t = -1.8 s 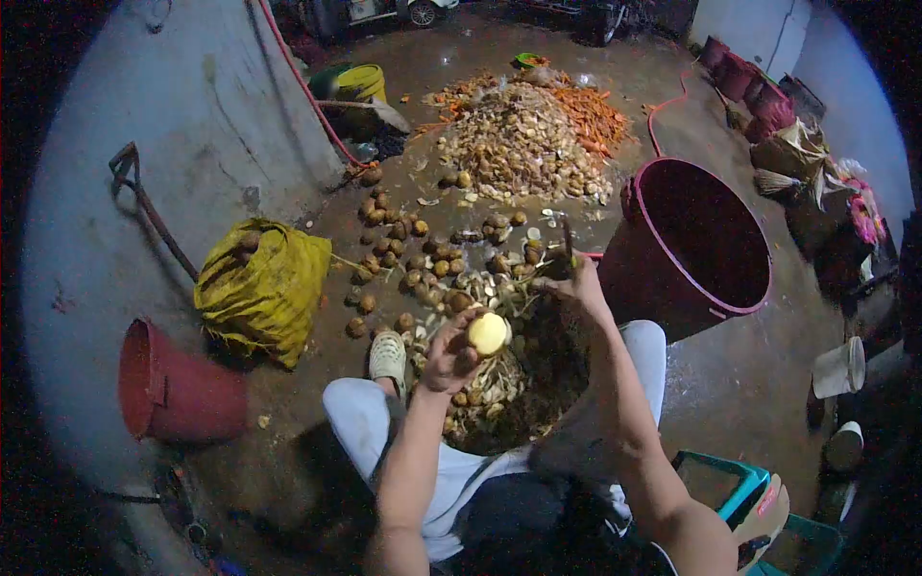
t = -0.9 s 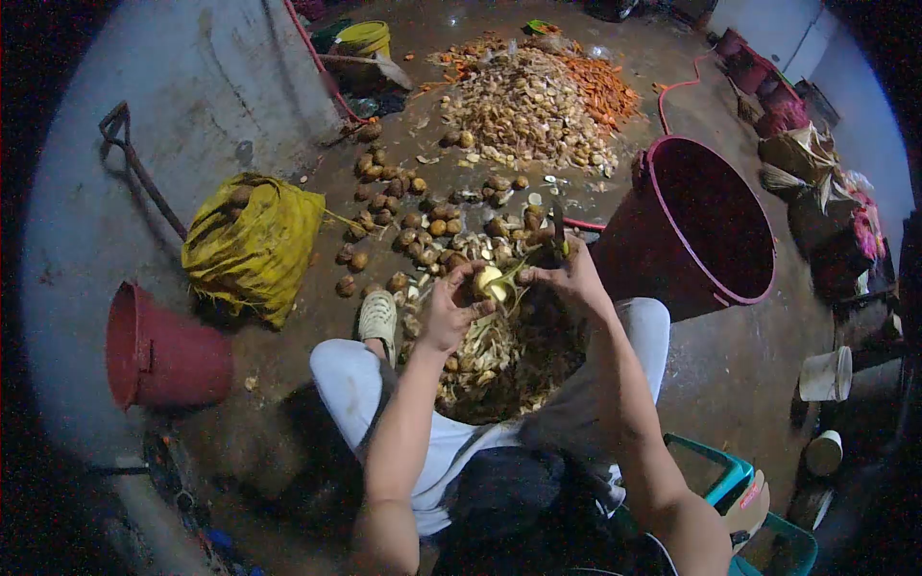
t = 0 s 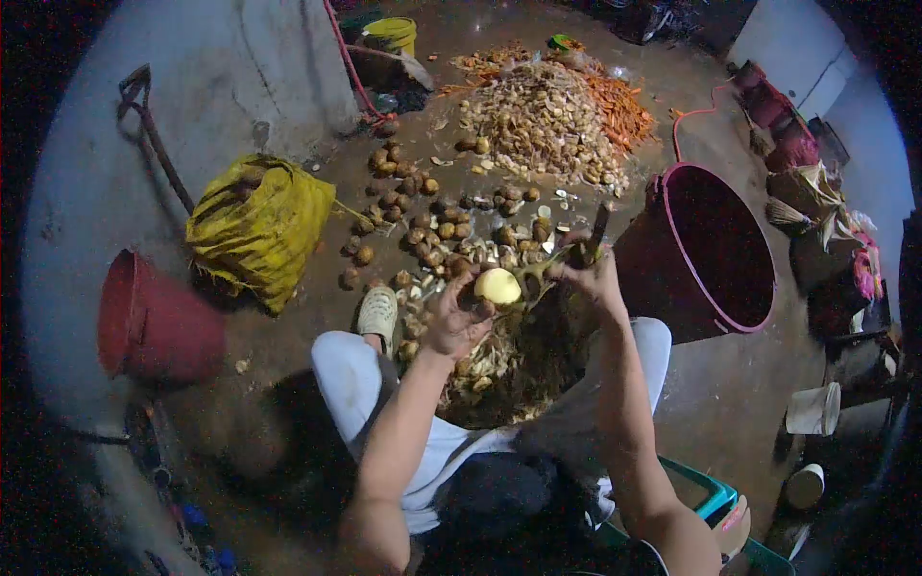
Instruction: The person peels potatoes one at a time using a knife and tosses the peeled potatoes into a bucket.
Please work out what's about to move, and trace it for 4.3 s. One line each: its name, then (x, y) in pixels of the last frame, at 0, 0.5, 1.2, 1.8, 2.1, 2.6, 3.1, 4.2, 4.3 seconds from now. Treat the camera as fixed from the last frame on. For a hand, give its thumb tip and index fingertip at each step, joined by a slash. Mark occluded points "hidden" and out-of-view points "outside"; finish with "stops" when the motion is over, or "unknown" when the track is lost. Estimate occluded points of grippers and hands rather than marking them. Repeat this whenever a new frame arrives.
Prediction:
small round potato: (497, 288) (501, 292) (499, 287) (498, 292) (497, 292) (503, 293) (501, 291) (469, 294) (464, 292)
green-handled knife: (596, 238) (595, 236) (599, 236) (602, 233) (600, 232) (590, 238) (594, 240) (579, 238) (572, 245)
yellow-green Y-shaped peeler: (537, 276) (542, 278) (535, 274) (540, 268) (536, 271) (532, 282) (528, 284) (515, 269) (507, 276)
left hand: (490, 308)/(496, 267) (497, 310)/(497, 271) (491, 306)/(494, 275) (486, 317)/(497, 270) (485, 309)/(490, 272) (493, 313)/(493, 274) (491, 314)/(500, 270) (457, 271)/(468, 276) (457, 272)/(467, 276)

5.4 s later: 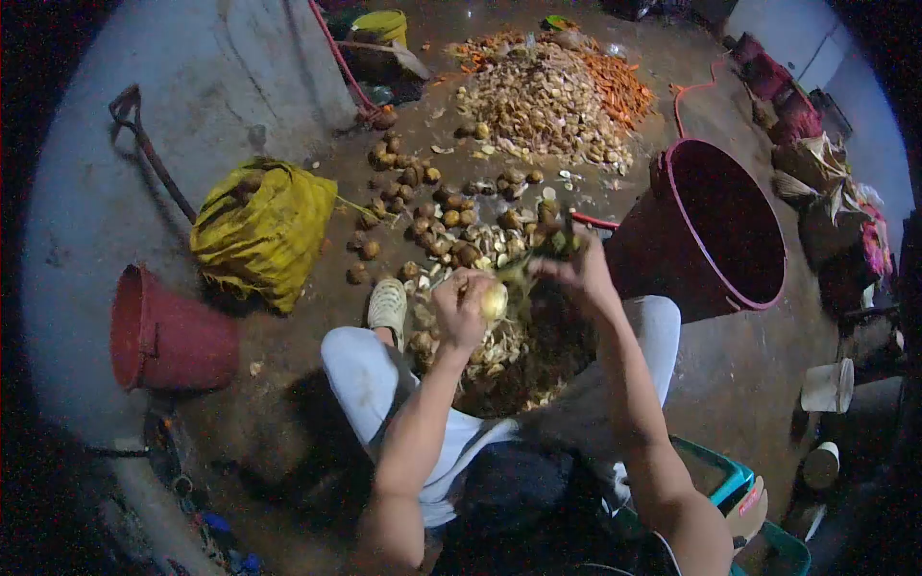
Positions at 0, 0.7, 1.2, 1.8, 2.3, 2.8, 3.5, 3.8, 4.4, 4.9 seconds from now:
small round potato: (491, 301) (479, 295) (460, 281) (483, 293) (494, 300) (491, 290) (485, 283) (521, 297) hidden hidden
green-handled knife: (571, 230) (585, 219) (572, 236) (576, 236) (566, 245) (588, 218) (614, 230) (661, 253) (665, 255) (586, 253)
yellow-green Y-shaped peeler: (517, 271) (524, 267) (513, 265) (515, 268) (510, 281) (528, 262) (560, 262) (621, 281) (628, 299) (554, 282)
left hand: (481, 279)/(488, 276) (467, 277)/(474, 280) (441, 259)/(462, 261) (467, 271)/(483, 273) (474, 273)/(489, 277) (475, 265)/(486, 263) (464, 264)/(502, 277) (517, 276)/(531, 292) (581, 238)/(579, 247) (409, 244)/(405, 249)
right hand: (534, 261)/(546, 232) (545, 250)/(553, 217) (552, 256)/(550, 227) (546, 259)/(546, 228) (539, 267)/(538, 240) (554, 247)/(563, 217) (585, 255)/(595, 219) (627, 274)/(631, 244) (633, 283)/(637, 259) (585, 248)/(588, 249)

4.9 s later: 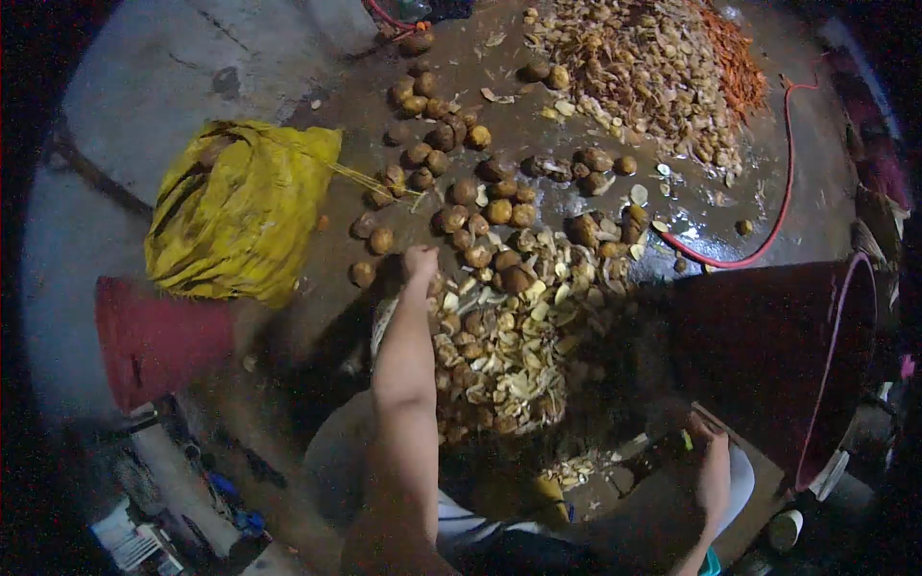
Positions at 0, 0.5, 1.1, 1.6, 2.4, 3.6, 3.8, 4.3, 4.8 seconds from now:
large oval potato with a crack: hidden (426, 159) (457, 206) (628, 476) (568, 550) (570, 574) (570, 570) outside outside
green-handled knife: (691, 436) (684, 405) (656, 435) (706, 477) (712, 500) (732, 478) (701, 505) (712, 527) (745, 470)
yellow-green Y-shaped peeler: (634, 464) (628, 430) (629, 465) (629, 506) (609, 525) (637, 504) (596, 534) (595, 553) (626, 499)
left hand: (434, 249)/(429, 253) (448, 171)/(441, 149) (445, 199)/(449, 186) (599, 524)/(646, 410) (559, 567)/(575, 525) outside/(582, 544) outside/(570, 545) outside/(566, 566) outside/(549, 558)
right hand: (694, 434)/(696, 422) (694, 399)/(693, 393) (665, 453)/(664, 413) (671, 503)/(702, 461) (635, 524)/(675, 497) (659, 507)/(701, 469) (639, 527)/(683, 497) (636, 547)/(680, 525) (671, 499)/(715, 450)

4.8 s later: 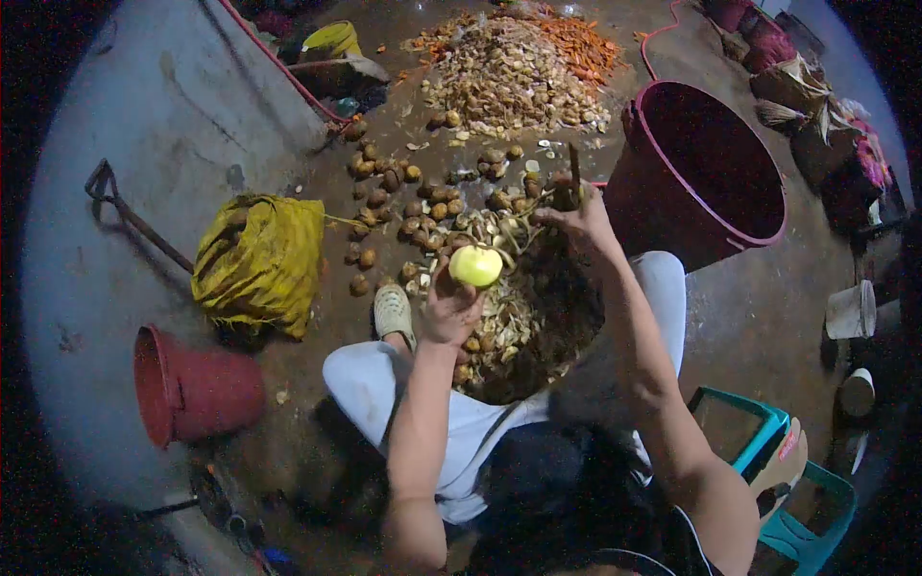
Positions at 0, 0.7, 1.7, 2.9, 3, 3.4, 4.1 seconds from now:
large oval potato with a crack: (475, 266) (485, 267) (478, 268) (476, 266) (473, 262) (441, 275) (463, 281)
green-handled knife: (575, 179) (557, 202) (569, 183) (572, 177) (563, 200) (553, 192) (554, 197)
yellow-green Y-shaped peeler: (516, 236) (490, 257) (512, 241) (508, 240) (492, 251) (493, 242) (484, 256)
left hand: (462, 276)/(459, 245) (483, 285)/(477, 247) (477, 291)/(474, 247) (453, 282)/(462, 248) (453, 281)/(461, 246) (422, 262)/(442, 252) (441, 261)/(449, 256)
right hand: (532, 211)/(545, 183) (521, 240)/(533, 201) (526, 228)/(536, 196) (522, 228)/(535, 195) (516, 237)/(530, 200) (513, 235)/(529, 202) (504, 239)/(518, 204)

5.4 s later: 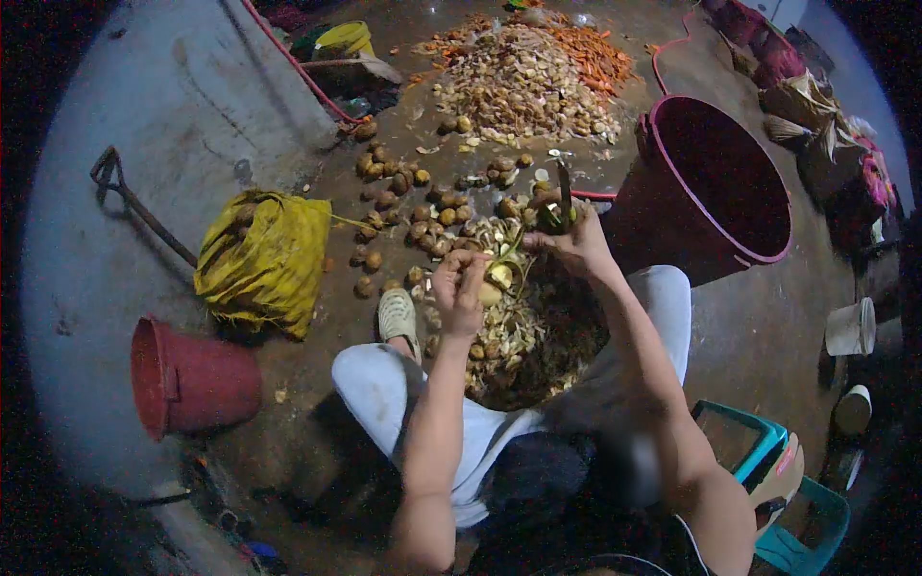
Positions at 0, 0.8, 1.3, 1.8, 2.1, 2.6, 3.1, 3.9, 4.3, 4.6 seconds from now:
large oval potato with a crack: (493, 282) (494, 278) (489, 278) (483, 283) (472, 282) (477, 283) (454, 269) (491, 289) (451, 258) (435, 260)
green-handled knife: (565, 194) (566, 187) (601, 176) (593, 185) (604, 189) (570, 228) (588, 199) (566, 216) (582, 193) (552, 234)
yellow-green Y-shaped peeler: (510, 259) (511, 255) (537, 236) (526, 223) (530, 215) (496, 262) (519, 232) (508, 268) (528, 250) (520, 254)
left hand: (479, 261)/(485, 261) (480, 255)/(487, 254) (474, 259)/(482, 258) (466, 264)/(477, 261) (457, 263)/(472, 261) (444, 268)/(458, 257) (436, 255)/(451, 252) (472, 266)/(481, 267) (428, 248)/(450, 238) (441, 265)/(422, 233)
right hand: (526, 241)/(536, 206) (530, 235)/(541, 200) (559, 218)/(565, 188) (548, 219)/(556, 188) (557, 213)/(563, 183) (543, 234)/(539, 216) (549, 226)/(559, 195) (547, 248)/(540, 217) (544, 230)/(553, 199) (540, 255)/(545, 220)

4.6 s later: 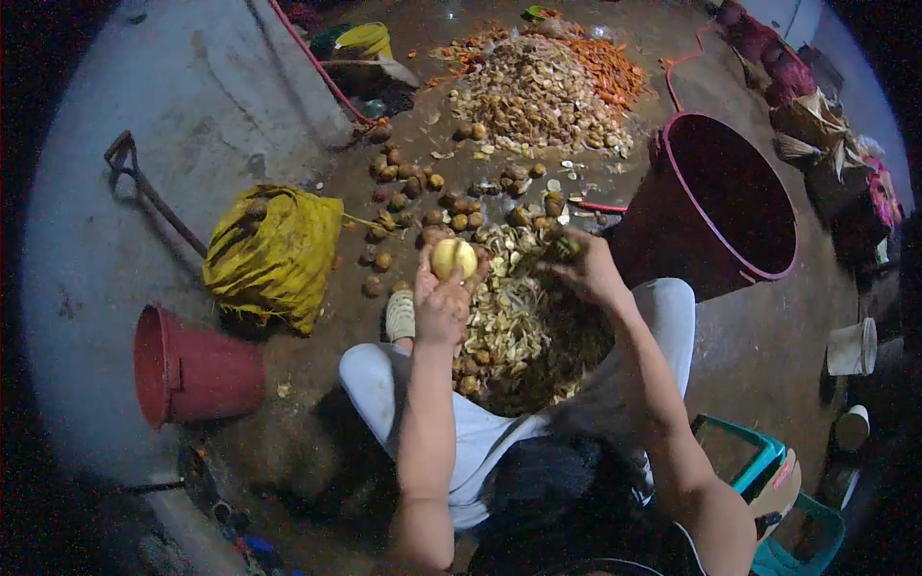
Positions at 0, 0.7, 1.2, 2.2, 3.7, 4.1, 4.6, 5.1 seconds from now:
large oval potato with a crack: (454, 261) (495, 283) (499, 291) (473, 281) (476, 291) (480, 287) (488, 297) (484, 290)
green-handled knife: (566, 242) (518, 272) (520, 278) (548, 250) (520, 291) (500, 306) (506, 302) (504, 315)
left hand: (459, 266)/(442, 235) (468, 281)/(475, 266) (512, 304)/(501, 259) (493, 297)/(483, 257) (485, 315)/(486, 267) (499, 307)/(483, 260) (500, 325)/(502, 273) (502, 302)/(493, 262)
right hand: (554, 262)/(560, 228) (502, 312)/(528, 285) (535, 298)/(540, 276) (536, 272)/(558, 260) (518, 329)/(514, 300) (510, 317)/(513, 303) (512, 326)/(510, 300) (517, 339)/(517, 321)

